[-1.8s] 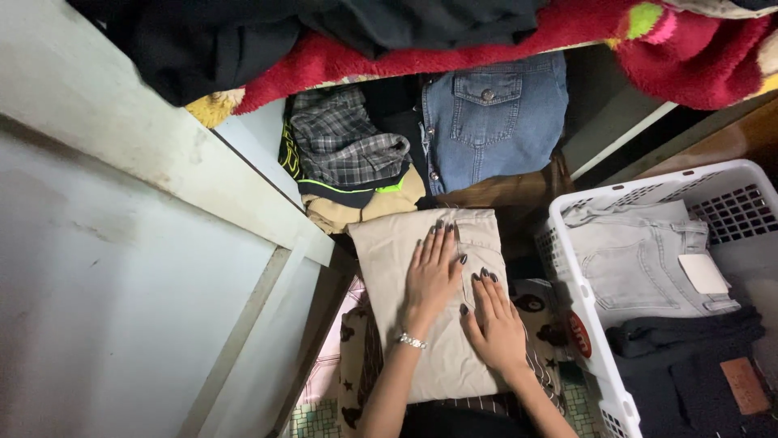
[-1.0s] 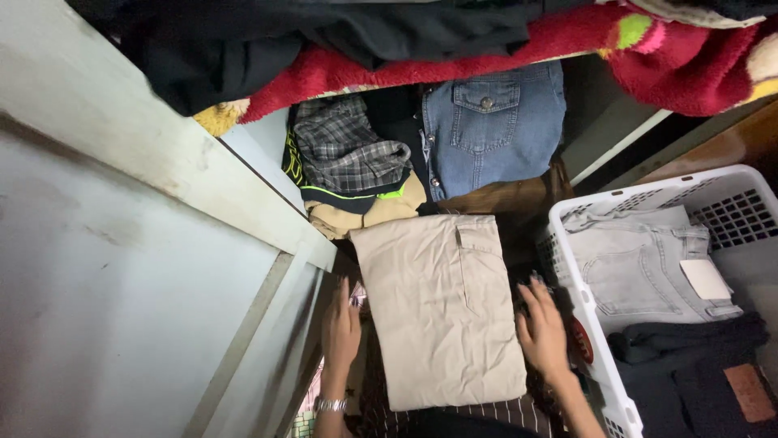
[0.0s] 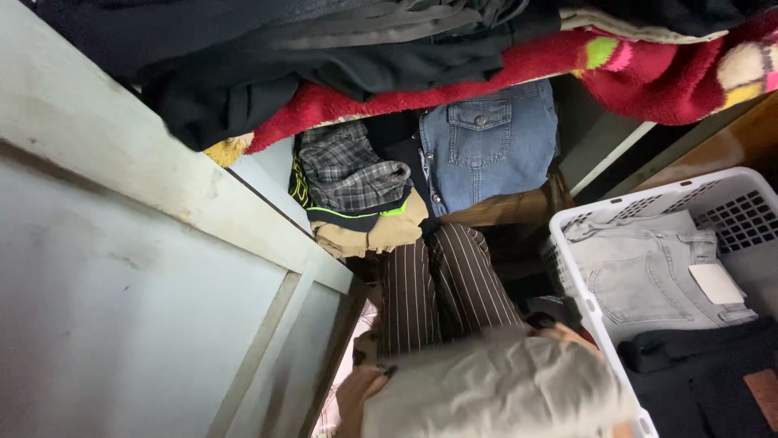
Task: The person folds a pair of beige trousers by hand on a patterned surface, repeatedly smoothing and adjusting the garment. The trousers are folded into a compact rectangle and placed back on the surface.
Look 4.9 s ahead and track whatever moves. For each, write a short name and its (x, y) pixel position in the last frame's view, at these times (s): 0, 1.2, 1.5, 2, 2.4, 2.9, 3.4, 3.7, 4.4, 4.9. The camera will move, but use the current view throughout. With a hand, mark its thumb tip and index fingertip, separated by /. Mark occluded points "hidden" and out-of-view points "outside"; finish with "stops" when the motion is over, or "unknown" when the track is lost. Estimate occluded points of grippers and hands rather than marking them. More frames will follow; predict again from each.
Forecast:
beige trousers: (492, 389) (453, 318) (454, 322) stops
left hand: (384, 378)/(384, 375) (395, 350)/(385, 351) (391, 361)/(388, 363) (386, 305)/(377, 290) (391, 263)/(387, 258) (397, 263)/(392, 249) (441, 294)/(437, 265) (412, 295)/(406, 265) (438, 319)/(425, 290) (397, 340)/(368, 321)
right hand: (542, 360)/(528, 338) (517, 331)/(525, 334) (521, 333)/(530, 344) (514, 281)/(518, 269) (493, 242)/(501, 255) (499, 244)/(518, 229) (450, 304)/(443, 274) (502, 312)/(495, 281) (446, 322)/(448, 292) (508, 325)/(522, 300)

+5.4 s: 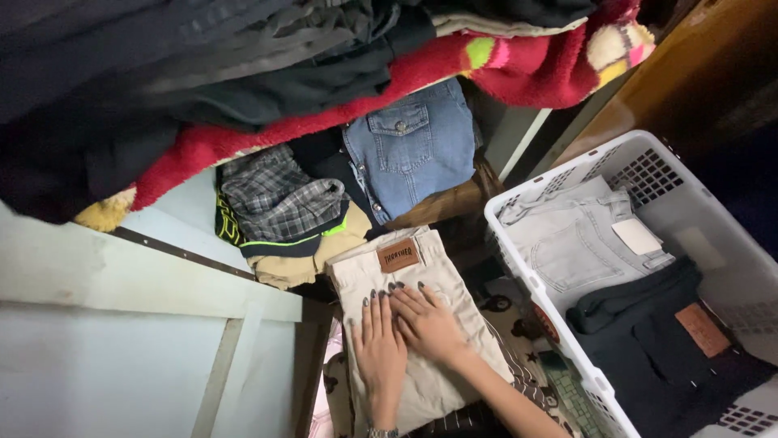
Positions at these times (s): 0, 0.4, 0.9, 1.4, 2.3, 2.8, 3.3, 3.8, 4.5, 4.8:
left hand: (399, 329)/(384, 297) (393, 335)/(374, 309) (384, 339)/(366, 315) (388, 338)/(368, 313) (388, 336)/(369, 313) (384, 344)/(368, 318) (421, 354)/(407, 322) (390, 371)/(372, 345) (426, 386)/(411, 355) (416, 398)/(405, 364)
right hand: (395, 321)/(389, 296) (431, 311)/(439, 274) (393, 325)/(395, 289) (432, 317)/(435, 282) (418, 341)/(421, 303) (475, 325)/(493, 294) (419, 352)/(417, 319) (466, 339)/(472, 305) (437, 386)/(426, 352) (455, 381)/(449, 339)

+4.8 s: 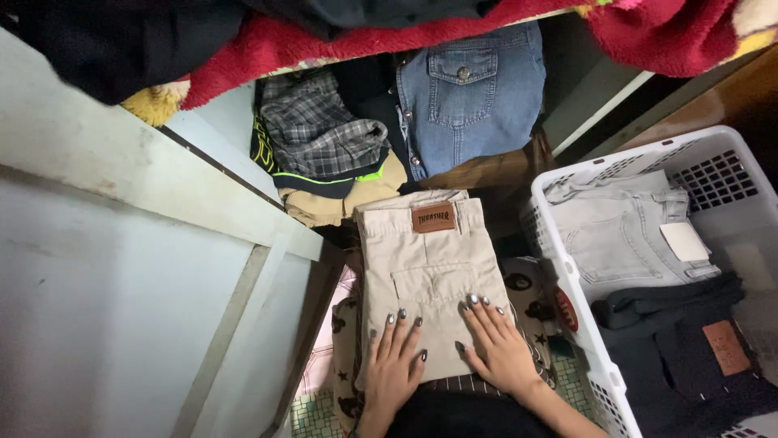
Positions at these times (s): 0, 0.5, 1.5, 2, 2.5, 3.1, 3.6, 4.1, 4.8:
left hand: (422, 357)/(418, 324) (361, 339)/(346, 307) (376, 295)/(357, 274) (419, 279)/(415, 252) (415, 275)/(403, 249) (416, 299)/(390, 265) (423, 297)/(408, 270) (377, 318)/(351, 295) (424, 299)/(411, 271)
right hand: (464, 349)/(467, 309) (505, 301)/(522, 270) (470, 281)/(485, 248) (427, 278)/(421, 247) (440, 279)/(449, 243) (463, 285)/(475, 250) (437, 301)/(444, 266) (482, 313)/(489, 279) (439, 283)/(453, 248)

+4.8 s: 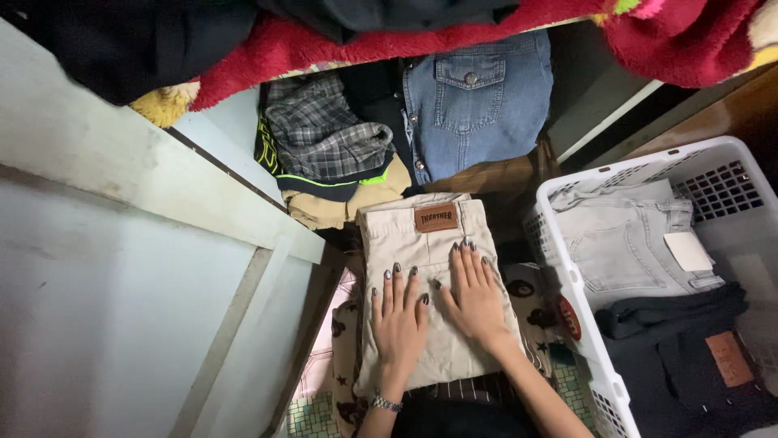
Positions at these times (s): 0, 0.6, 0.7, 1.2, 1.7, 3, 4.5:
left hand: (427, 301)/(414, 273) (374, 319)/(346, 302) (358, 327)/(330, 307) (426, 335)/(413, 304) (380, 348)/(373, 318) (395, 354)/(383, 321) (395, 338)/(364, 294)
right hand: (442, 285)/(457, 250) (496, 304)/(516, 271) (512, 300)/(544, 269) (440, 337)/(442, 299) (497, 324)/(502, 287) (477, 329)/(491, 291) (441, 282)/(447, 245)

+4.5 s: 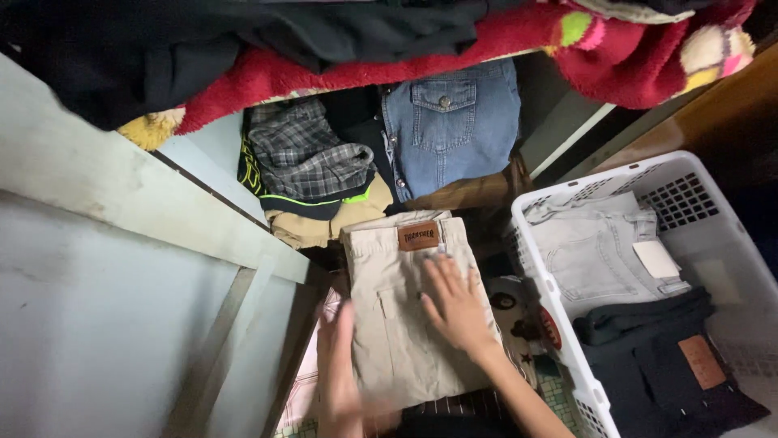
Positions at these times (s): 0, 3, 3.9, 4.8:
left hand: (376, 352)/(345, 310) (347, 396)/(386, 351) (358, 319)/(347, 295) (410, 331)/(397, 302)
right hand: (423, 297)/(427, 260) (435, 300)/(448, 263) (462, 295)/(465, 266) (450, 314)/(467, 282)

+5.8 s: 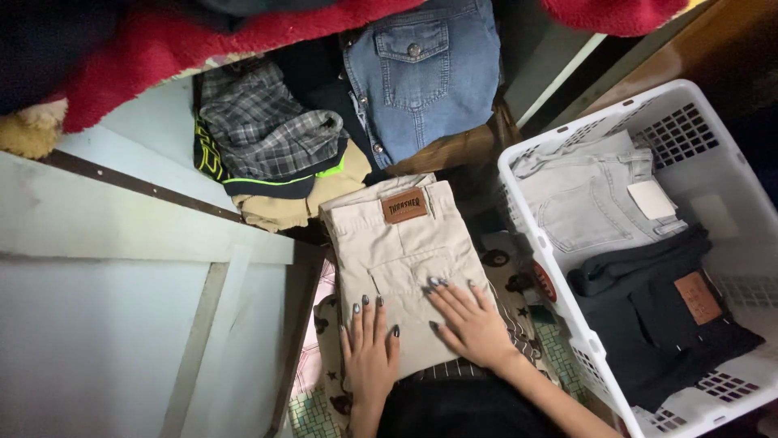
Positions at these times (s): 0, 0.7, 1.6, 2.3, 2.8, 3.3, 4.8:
beige trousers: (413, 279) (413, 279) (413, 279) (413, 279) (413, 279) (413, 279) (400, 228)
left hand: (396, 335)/(381, 305) (411, 268)/(402, 240) (365, 300)/(350, 273) (361, 302)/(349, 276) (366, 299)/(350, 272) (409, 274)/(393, 250) (333, 279)/(314, 253)
right hand: (435, 328)/(428, 294) (406, 268)/(404, 236) (475, 262)/(479, 240) (448, 290)/(439, 260) (455, 270)/(445, 246) (407, 274)/(401, 245) (481, 239)/(482, 209)

